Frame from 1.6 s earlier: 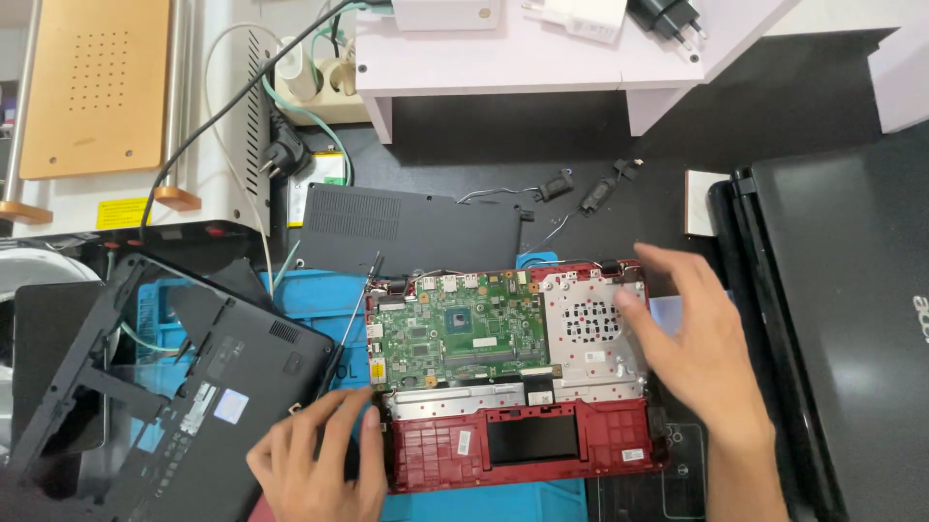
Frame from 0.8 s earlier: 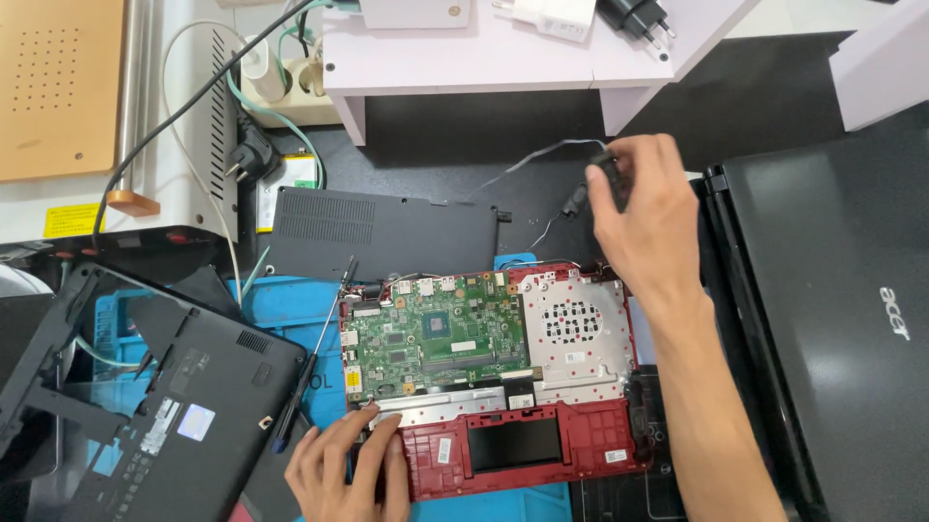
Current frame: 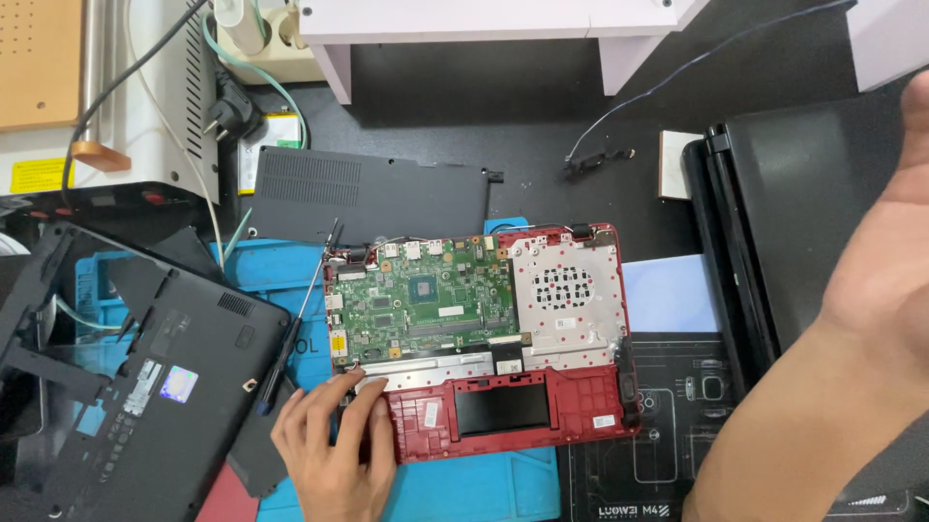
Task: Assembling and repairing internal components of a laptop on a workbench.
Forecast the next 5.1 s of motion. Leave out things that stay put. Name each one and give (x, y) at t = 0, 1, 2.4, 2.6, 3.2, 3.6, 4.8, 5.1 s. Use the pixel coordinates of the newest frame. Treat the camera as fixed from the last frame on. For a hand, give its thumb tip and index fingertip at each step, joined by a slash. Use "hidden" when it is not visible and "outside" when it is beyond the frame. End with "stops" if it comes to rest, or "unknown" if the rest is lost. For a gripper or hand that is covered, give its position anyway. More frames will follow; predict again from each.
black wired laptop speakers: hidden (512, 290) (611, 182) stops
black laptop bottom cover: (138, 374) (138, 374) (138, 374) (138, 374) (138, 374) (138, 374) (105, 393) (88, 408)
left hand: (380, 403)/(377, 382) (378, 405)/(378, 384) (376, 406)/(377, 385) (372, 405)/(372, 385) (332, 411)/(320, 395) (256, 430)/(205, 415) (191, 507)/(50, 438) (106, 502)/(5, 486)
right hand: outside (520, 319)/(501, 268) (621, 198)/(629, 169) (633, 196)/(633, 165) (599, 237)/(598, 223) stops

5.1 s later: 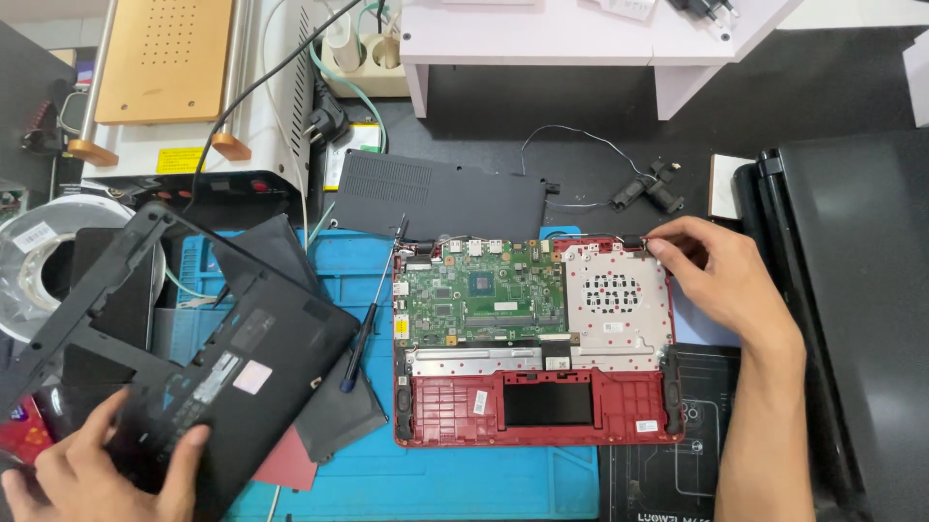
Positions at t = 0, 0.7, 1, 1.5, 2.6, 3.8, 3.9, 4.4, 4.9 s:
black laptop bottom cover: (186, 362) (304, 389) (502, 372) (535, 346) (529, 353) (537, 351) (541, 347) (537, 348) (532, 350)
black and blue screwdriver: (373, 307) (373, 307) (373, 307) (373, 307) (373, 307) (315, 325) (318, 325) (399, 262) (399, 262)
flat black laptop battery: (300, 336) (300, 336) (300, 336) (300, 336) (289, 310) (281, 326) (282, 325) (284, 311) (284, 311)
left hand: (193, 446)/(121, 419) (271, 426)/(244, 417) (495, 373)/(476, 358) (537, 345)/(520, 333) (376, 337)/(356, 318) (329, 351)/(320, 363) (331, 352)/(318, 366) (407, 376)/(376, 351) (462, 400)/(382, 346)
right hand: (655, 247)/(654, 236) (663, 239)/(664, 225) (728, 213)/(676, 230) (678, 242)/(668, 237) (664, 249)/(659, 237) (668, 252)/(662, 244) (670, 248)/(663, 242) (670, 256)/(665, 235) (667, 254)/(662, 231)

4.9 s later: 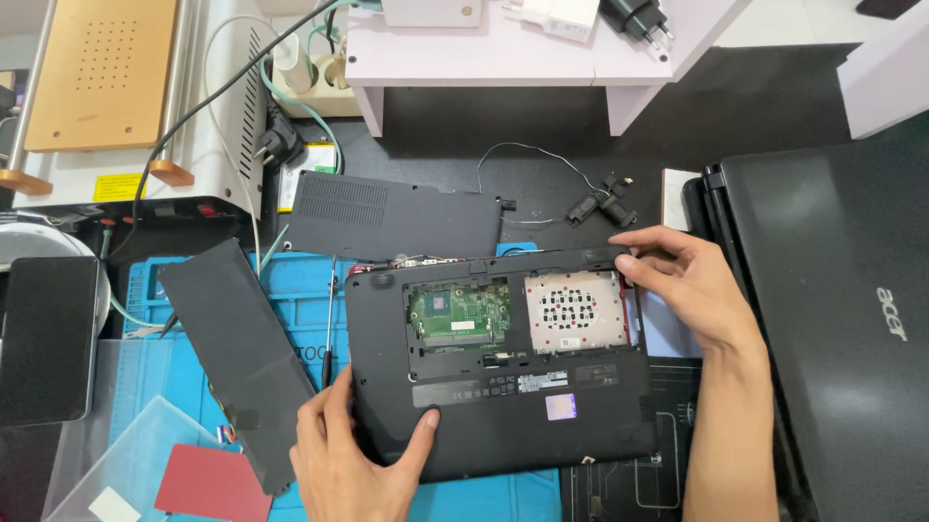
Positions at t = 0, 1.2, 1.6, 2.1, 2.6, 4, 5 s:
black laptop bottom cover: (498, 367) (482, 405) (493, 424) (497, 392) (495, 364) (497, 355) (502, 354)
left hand: (428, 421)/(344, 371) (372, 422)/(317, 394) (360, 426)/(306, 409) (363, 403)/(316, 390) (384, 362)/(341, 348) (391, 350)/(345, 334) (386, 342)/(355, 326)
right hand: (621, 267)/(616, 245) (639, 319)/(636, 294) (671, 338)/(658, 313) (639, 291)/(631, 271) (620, 270)/(617, 249) (629, 265)/(623, 246) (627, 266)/(621, 247)

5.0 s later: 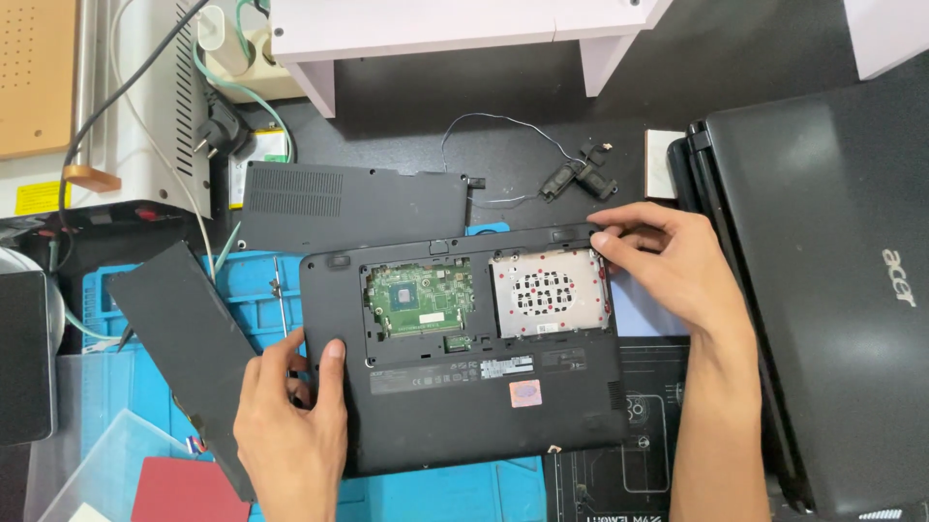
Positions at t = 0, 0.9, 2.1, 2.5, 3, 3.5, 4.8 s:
black laptop bottom cover: (464, 352) (465, 349) (461, 356) (463, 353) (466, 358) (460, 355) (460, 449)
red laptop chassis with motherboard: (460, 334) (460, 334) (456, 343) (462, 343) (460, 350) (446, 358) (446, 358)
left hand: (334, 349)/(300, 334) (318, 318)/(291, 301) (294, 265)/(292, 266) (288, 264)/(305, 269) (287, 270)/(308, 278) (329, 300)/(306, 267) (259, 484)/(242, 454)
right hand: (600, 245)/(593, 223) (600, 243)/(594, 221) (596, 224)/(582, 245) (600, 221)/(584, 240) (604, 215)/(575, 228) (579, 241)/(565, 228) (717, 422)/(653, 374)

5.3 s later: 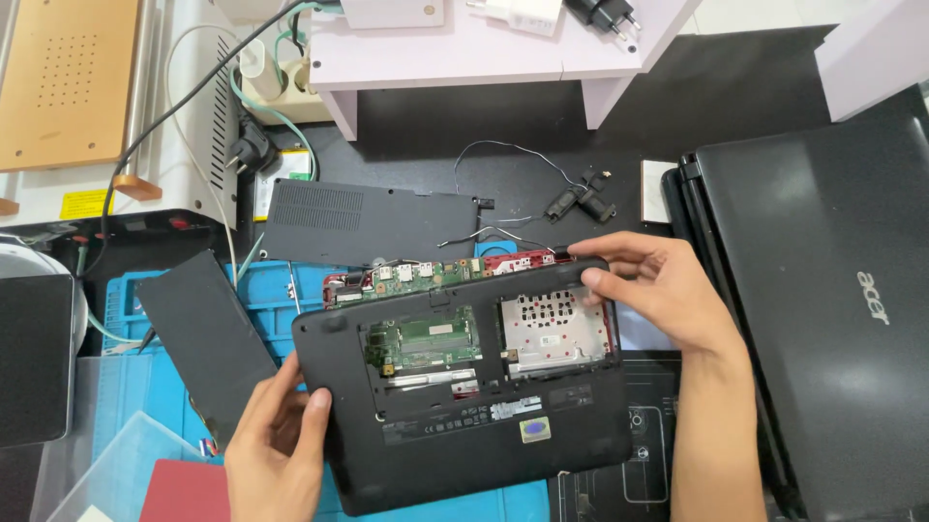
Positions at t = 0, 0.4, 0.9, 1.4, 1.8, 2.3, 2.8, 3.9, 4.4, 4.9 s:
black laptop bottom cover: (467, 391) (470, 371) (468, 371) (471, 365) (464, 364) (462, 363) (469, 362) (472, 367) (478, 371) (463, 349)
left hand: (321, 397)/(296, 355) (331, 349)/(306, 312) (340, 360)/(300, 328) (331, 352)/(303, 324) (331, 349)/(302, 318) (321, 355)/(301, 323) (341, 355)/(313, 321) (395, 405)/(346, 325) (447, 495)/(447, 416) (431, 464)/(447, 410)
right hand: (588, 279)/(574, 253) (579, 264)/(580, 243) (569, 262)/(577, 237) (570, 258)/(580, 233) (574, 257)/(585, 231) (587, 262)/(590, 223) (572, 268)/(579, 237) (593, 267)/(606, 253) (608, 257)/(598, 242) (603, 251)/(591, 234)

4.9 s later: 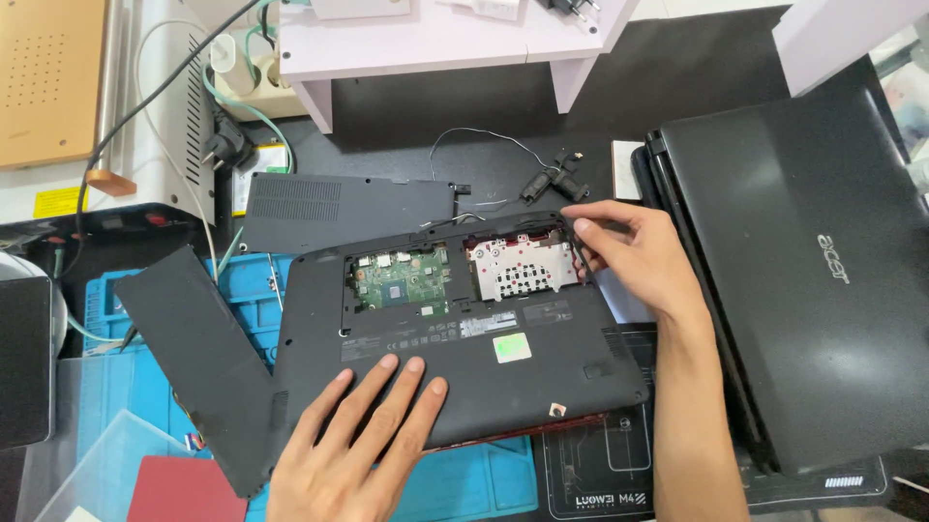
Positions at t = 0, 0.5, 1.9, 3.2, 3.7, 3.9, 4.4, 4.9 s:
black laptop bottom cover: (447, 325) (448, 258) (455, 262) (447, 235) (442, 227) (445, 222) (431, 259) (436, 275)
left hand: (420, 431)/(433, 378) (369, 308)/(378, 256) (352, 308)/(376, 256) (359, 269)/(344, 254) (346, 266)/(334, 254) (345, 261)/(334, 248) (256, 322)/(260, 272) (271, 346)/(275, 298)
right hand: (578, 229)/(566, 215) (574, 232)/(558, 195) (558, 223)/(551, 206) (552, 226)/(545, 214) (551, 226)/(551, 222) (541, 216)/(541, 212) (535, 210)/(523, 213) (532, 206)/(530, 203)

